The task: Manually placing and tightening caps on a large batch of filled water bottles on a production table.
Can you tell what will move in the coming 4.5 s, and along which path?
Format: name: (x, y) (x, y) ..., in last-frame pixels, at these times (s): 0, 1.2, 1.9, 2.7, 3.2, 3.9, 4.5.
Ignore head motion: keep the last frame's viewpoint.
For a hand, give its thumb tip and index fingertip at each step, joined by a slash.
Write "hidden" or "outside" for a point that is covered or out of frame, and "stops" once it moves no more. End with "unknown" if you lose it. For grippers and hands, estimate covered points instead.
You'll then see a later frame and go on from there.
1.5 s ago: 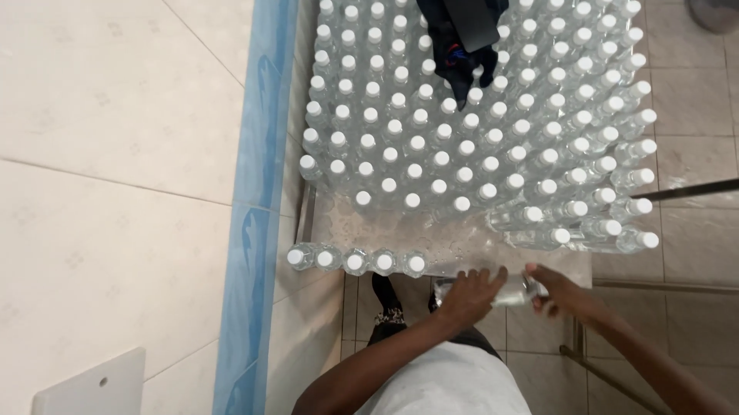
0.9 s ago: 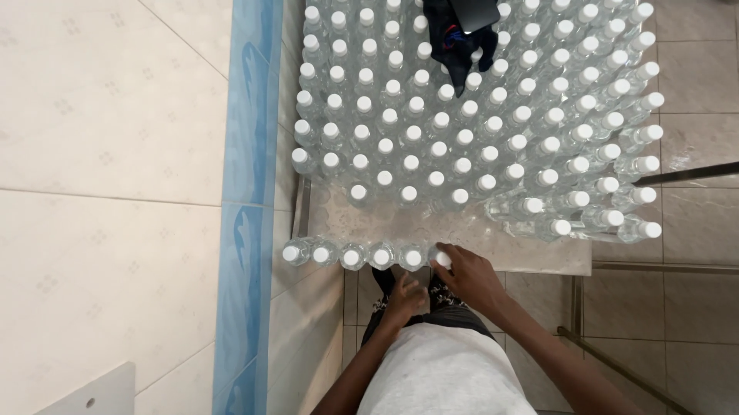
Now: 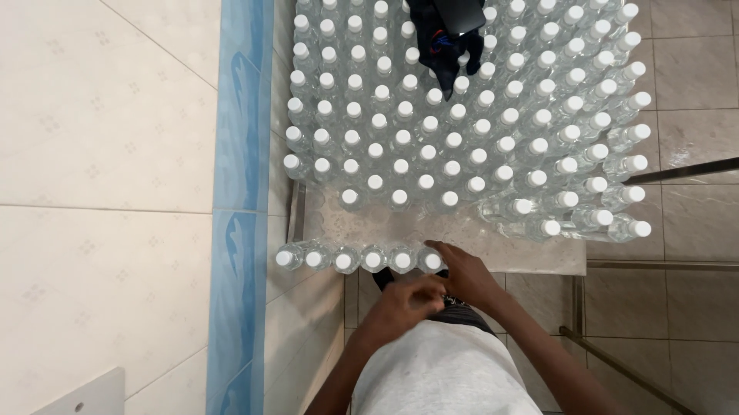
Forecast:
clear water bottle with white cap: (531, 228) (531, 228) (531, 255) (476, 215) (472, 240) (440, 268) (449, 255)
left hand: (440, 306)/(442, 291) (423, 283)/(425, 239) (554, 302)/(540, 229) (506, 206)/(498, 204) (510, 282)/(497, 231) (448, 274)/(486, 274) (474, 274)/(478, 247)
right hand: (425, 277)/(425, 246) (515, 247)/(532, 227) (570, 226)/(563, 211) (556, 204)/(540, 199) (535, 212)/(516, 183) (514, 227)/(491, 208) (516, 211)/(501, 199)

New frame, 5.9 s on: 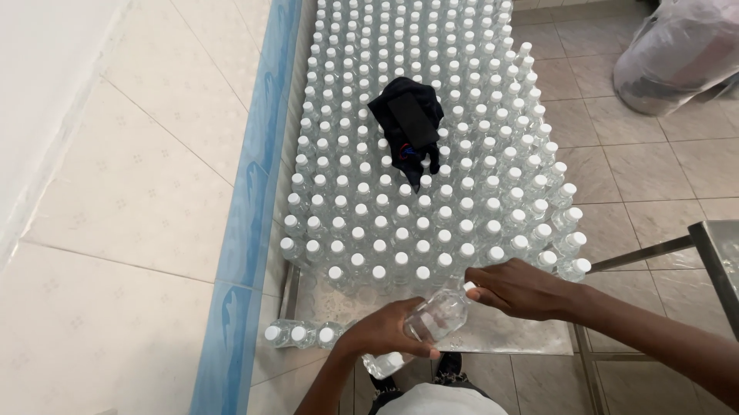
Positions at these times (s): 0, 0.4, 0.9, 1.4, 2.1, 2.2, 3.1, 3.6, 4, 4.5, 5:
clear water bottle with white cap: (425, 325) (442, 373) (505, 382) (465, 345) (436, 338) stops
clear water bottle with white cap: (478, 284) (478, 284) (478, 284) (478, 284) (478, 284) (478, 284) (476, 285) (467, 287) (412, 282) (409, 278) (408, 277)
left hand: (436, 353)/(441, 316) (432, 378)/(477, 396) (500, 390)/(510, 361) (474, 374)/(457, 335) (417, 362)/(417, 322) (416, 360)/(416, 325) (433, 331)/(426, 306) (479, 327)/(470, 261) (423, 270)/(429, 276) (419, 269)/(426, 276) (418, 275)/(422, 271)
right hand: (469, 296)/(482, 295) (494, 353)/(502, 334) (550, 365)/(556, 389) (480, 349)/(479, 332) (438, 349)/(432, 332) (435, 349)/(430, 331) (472, 285)/(484, 278) (482, 273)/(480, 252) (493, 249)/(490, 243) (494, 268)/(489, 268) (486, 277)/(479, 273)

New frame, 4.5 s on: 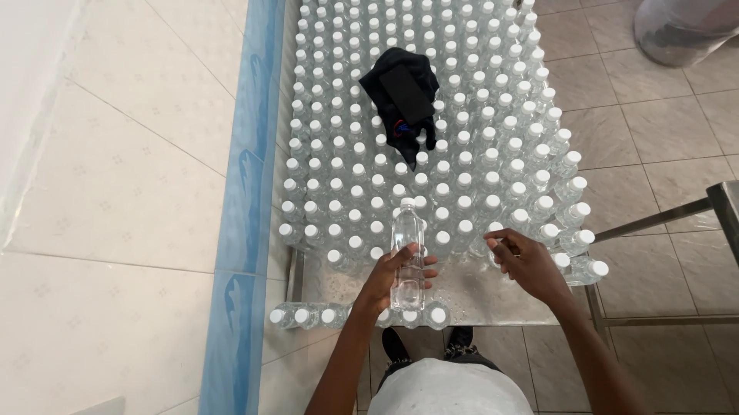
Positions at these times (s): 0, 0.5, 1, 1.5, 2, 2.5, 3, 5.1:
clear water bottle with white cap: (406, 255) (405, 254) (423, 290) (430, 292) (425, 312) (436, 358) (490, 313) (464, 315)
left hand: (415, 246)/(424, 252) (414, 251)/(419, 247) (437, 320)/(434, 285) (432, 329)/(429, 290) (437, 340)/(438, 304) (427, 375)/(468, 383) (494, 310)/(499, 292) outside/(226, 351)
right hand: (491, 241)/(487, 241) (483, 251)/(477, 247) (469, 268)/(454, 248) (471, 291)/(462, 252) (476, 283)/(488, 294) (498, 348)/(508, 327) (532, 307)/(552, 331) (509, 250)/(523, 236)

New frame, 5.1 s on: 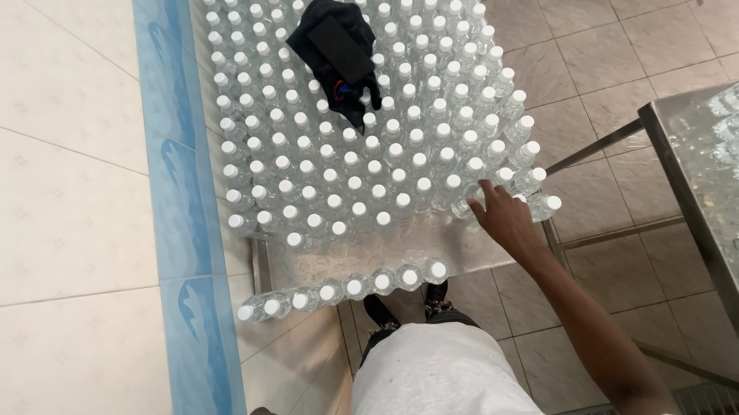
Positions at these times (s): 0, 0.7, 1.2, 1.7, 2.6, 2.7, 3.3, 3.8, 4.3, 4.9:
clear water bottle with white cap: (473, 203) (455, 226) (386, 218) (375, 221) (396, 246) (400, 247) (383, 288) (389, 283) (399, 293) (467, 246)
left hand: outside/(185, 378) (425, 324)/(406, 221) (406, 224)/(395, 208) (393, 221)/(386, 210) (402, 277)/(396, 229) (401, 274)/(396, 227) (392, 306)/(417, 271) (397, 300)/(422, 271) (406, 300)/(438, 286) (466, 268)/(471, 223)
right hand: (470, 202)/(482, 186) (479, 224)/(484, 206) (432, 160)/(429, 164) (437, 179)/(432, 184) (431, 209)/(457, 228) (435, 209)/(463, 230) (440, 268)/(438, 241) (431, 247)/(438, 230) (450, 233)/(461, 243) (512, 223)/(502, 225)

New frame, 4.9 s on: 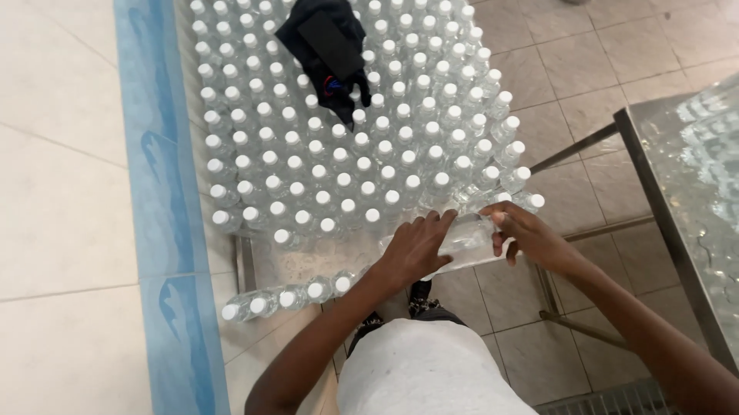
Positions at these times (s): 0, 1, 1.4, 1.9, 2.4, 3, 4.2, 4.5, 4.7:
clear water bottle with white cap: (450, 240) (450, 264) stops
clear water bottle with white cap: (495, 201) (495, 201) (495, 201) (495, 201) (491, 205) (472, 187) (344, 206) (343, 202) (351, 212)
left hand: (449, 262)/(455, 218) (428, 281)/(424, 263) (427, 282)/(424, 263) (431, 288)/(429, 256) (440, 260)/(427, 236) (482, 224)/(454, 184) (364, 202)/(362, 198) (373, 221)/(359, 194) (380, 237)/(364, 190)
right hand: (494, 218)/(485, 220) (450, 272)/(448, 257) (445, 274)/(443, 259) (449, 274)/(451, 249) (484, 214)/(492, 204) (452, 153)/(443, 143) (452, 217)/(443, 220) (434, 221)/(430, 200) (424, 203)/(415, 164)

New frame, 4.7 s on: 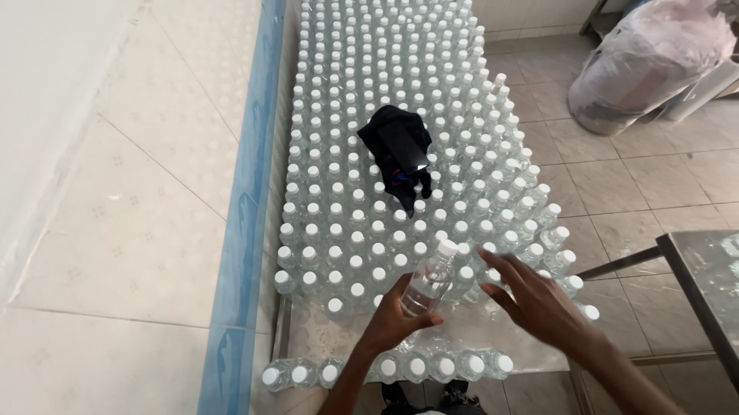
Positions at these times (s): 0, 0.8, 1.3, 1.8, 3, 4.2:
clear water bottle with white cap: (426, 289) (505, 321) (532, 346) (575, 409) (594, 387) (518, 359)
left hand: (442, 319)/(424, 270) (508, 360)/(500, 302) (534, 382)/(525, 327) outside outside/(590, 363) (491, 384)/(489, 355)
right hand: (485, 292)/(479, 254) (546, 322)/(527, 293) (567, 329)/(582, 362) outside/(646, 403) (641, 402)/(629, 387) (511, 368)/(520, 353)

